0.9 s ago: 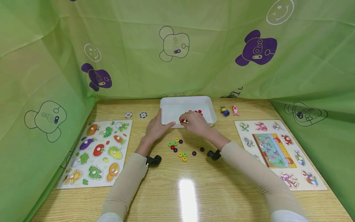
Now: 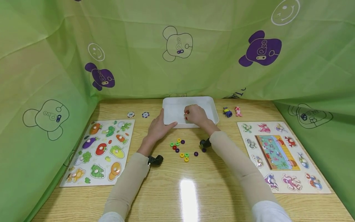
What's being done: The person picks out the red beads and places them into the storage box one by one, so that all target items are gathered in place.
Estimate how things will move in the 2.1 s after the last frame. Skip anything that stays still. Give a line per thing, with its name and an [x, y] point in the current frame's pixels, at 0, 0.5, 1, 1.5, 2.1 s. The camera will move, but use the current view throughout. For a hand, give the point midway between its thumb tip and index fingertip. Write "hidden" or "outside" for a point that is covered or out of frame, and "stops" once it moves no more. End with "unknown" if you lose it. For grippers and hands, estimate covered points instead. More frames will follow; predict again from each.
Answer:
red bead: [174, 147] [174, 147] [174, 147] [175, 143] [176, 137]
right hand: [188, 115] [186, 122] [177, 145] [175, 149] [176, 142]

